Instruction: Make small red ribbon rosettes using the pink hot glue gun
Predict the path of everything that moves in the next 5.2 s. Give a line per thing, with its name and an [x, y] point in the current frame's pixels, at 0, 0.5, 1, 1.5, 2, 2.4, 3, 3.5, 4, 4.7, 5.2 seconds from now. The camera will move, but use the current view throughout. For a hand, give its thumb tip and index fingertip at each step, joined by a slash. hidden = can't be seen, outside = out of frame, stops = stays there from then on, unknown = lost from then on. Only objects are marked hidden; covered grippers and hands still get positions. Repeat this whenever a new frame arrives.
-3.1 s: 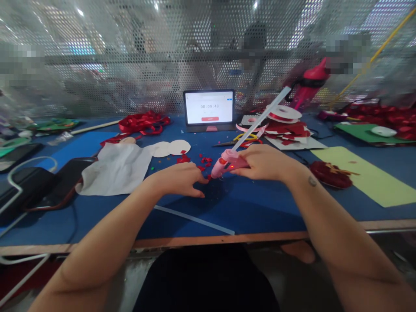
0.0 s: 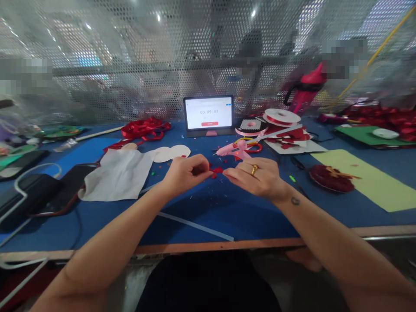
small red ribbon piece: [216, 172] [218, 172] [218, 171] [219, 172] [218, 173] [219, 173] [219, 173] [218, 174] [217, 175] [213, 174] [198, 160]
left hand: [210, 171]/[205, 172] [214, 173]/[214, 174] [214, 173]/[214, 176] [217, 175]/[216, 177] [217, 176]/[216, 178] [217, 175]/[215, 177] [217, 175]/[216, 177] [215, 174]/[217, 177] [216, 176]/[216, 176] [209, 173]/[208, 177] [196, 157]/[198, 160]
right hand: [231, 175]/[225, 174] [230, 176]/[225, 176] [229, 176]/[226, 176] [224, 172]/[222, 171] [225, 172]/[221, 172] [225, 172]/[221, 172] [225, 173]/[221, 173] [225, 174]/[220, 176] [227, 176]/[220, 179] [221, 181]/[215, 180] [229, 164]/[221, 162]

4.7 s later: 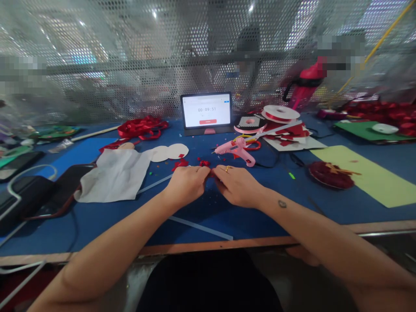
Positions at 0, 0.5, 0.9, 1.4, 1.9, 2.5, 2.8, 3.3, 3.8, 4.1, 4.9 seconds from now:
small red ribbon piece: [211, 172] [196, 159] [199, 159] [197, 162] [191, 156] [185, 158] [182, 160] hidden hidden hidden hidden
small red ribbon piece: hidden hidden hidden hidden hidden hidden hidden hidden [177, 161] [177, 163] [202, 172]
translucent glue stick: [153, 185] hidden hidden hidden hidden hidden [172, 175] [177, 167] hidden hidden [156, 171]
left hand: [207, 172]/[207, 176] [194, 156]/[196, 159] [201, 164]/[205, 154] [201, 167]/[209, 156] [200, 162]/[199, 154] [198, 154]/[196, 159] [185, 161]/[182, 160] [177, 168]/[173, 167] [175, 162]/[174, 160] [173, 165]/[176, 165] [203, 176]/[202, 173]
right hand: [219, 180]/[214, 179] [228, 163]/[220, 160] [228, 163]/[221, 160] [228, 164]/[221, 161] [228, 164]/[220, 162] [226, 165]/[219, 164] [218, 175]/[212, 173] [205, 174]/[206, 160] [214, 173]/[211, 170] [227, 162]/[229, 167] [235, 160]/[241, 154]

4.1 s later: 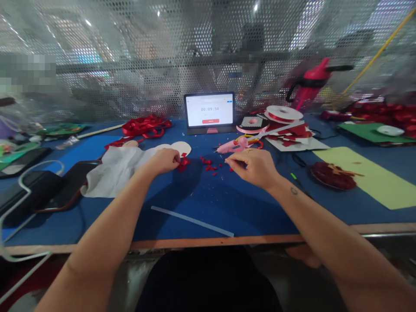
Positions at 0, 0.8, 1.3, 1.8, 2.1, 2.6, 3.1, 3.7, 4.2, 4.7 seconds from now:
pink hot glue gun: [237, 146] [238, 146] [238, 145] [230, 161] [229, 162] [229, 162] [230, 161] [229, 162] [223, 160] [225, 160]
small red ribbon piece: [180, 161] [204, 170] [206, 174] stops
left hand: [176, 162]/[178, 163] [205, 174]/[204, 171] [207, 176]/[201, 175] [203, 172]/[198, 171] stops
right hand: [229, 160]/[231, 166] [237, 159]/[243, 153] [236, 155]/[241, 156] [229, 173]/[239, 172] [229, 173]/[240, 172] [229, 172]/[241, 171] [229, 172]/[245, 170] [230, 173]/[243, 171] [226, 171]/[241, 173] [230, 171]/[236, 168]

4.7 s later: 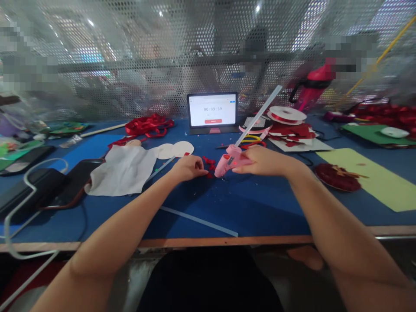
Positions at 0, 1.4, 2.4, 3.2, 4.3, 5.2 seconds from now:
pink hot glue gun: [229, 159] [236, 147] stops
small red ribbon piece: [211, 175] [211, 175] [214, 167] [220, 166] stops
left hand: [207, 173]/[201, 171] [208, 172]/[201, 171] [205, 154]/[202, 156] [216, 165]/[216, 167] [219, 166]/[220, 166] [218, 166]/[221, 165]
right hand: [234, 171]/[240, 168] [215, 175]/[218, 175] [219, 168]/[221, 170] [227, 167]/[227, 170] [228, 166]/[225, 165] [228, 167]/[224, 168]

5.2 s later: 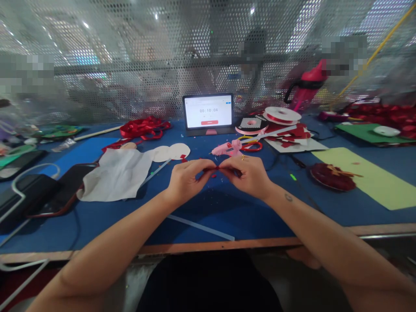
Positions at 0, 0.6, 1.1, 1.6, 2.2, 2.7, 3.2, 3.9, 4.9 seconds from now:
small red ribbon piece: [217, 168] [216, 167] [216, 168] [216, 170] [215, 171] [215, 169] [215, 170] [216, 172] [200, 161]
left hand: [213, 169]/[216, 168] [212, 169]/[217, 169] [210, 170]/[217, 173] [209, 171]/[217, 175] [213, 172]/[216, 171] [213, 174]/[215, 174] [217, 174]/[216, 175] [219, 175]/[215, 181] [200, 161]/[202, 159]
right hand: [223, 170]/[219, 170] [222, 168]/[218, 168] [222, 168]/[218, 168] [223, 170]/[217, 172] [223, 170]/[219, 174] [221, 169]/[218, 169] [218, 171]/[219, 172] [217, 172]/[217, 173] [228, 158]/[225, 160]

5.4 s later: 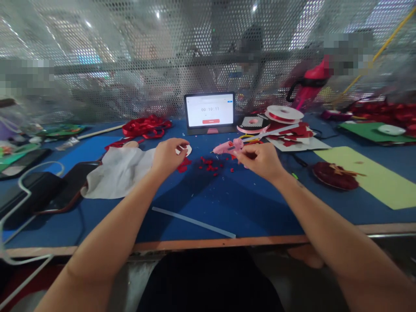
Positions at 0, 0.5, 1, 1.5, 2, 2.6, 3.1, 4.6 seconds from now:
pink hot glue gun: [232, 147] [232, 148] [233, 148] [240, 137] [232, 156] [228, 166] stops
small red ribbon piece: hidden hidden [186, 161] [191, 162] [203, 180] [205, 179] stops
left hand: [187, 151]/[190, 148] [181, 162]/[181, 162] [178, 165]/[179, 166] [188, 163]/[188, 165] [200, 179]/[199, 181] [202, 177]/[196, 178] stops
right hand: [235, 154]/[239, 162] [236, 162]/[248, 156] [233, 159]/[239, 159] [239, 149]/[240, 150] [233, 168]/[236, 164] [228, 176]/[242, 174] [226, 176]/[238, 174] [226, 176]/[242, 174]

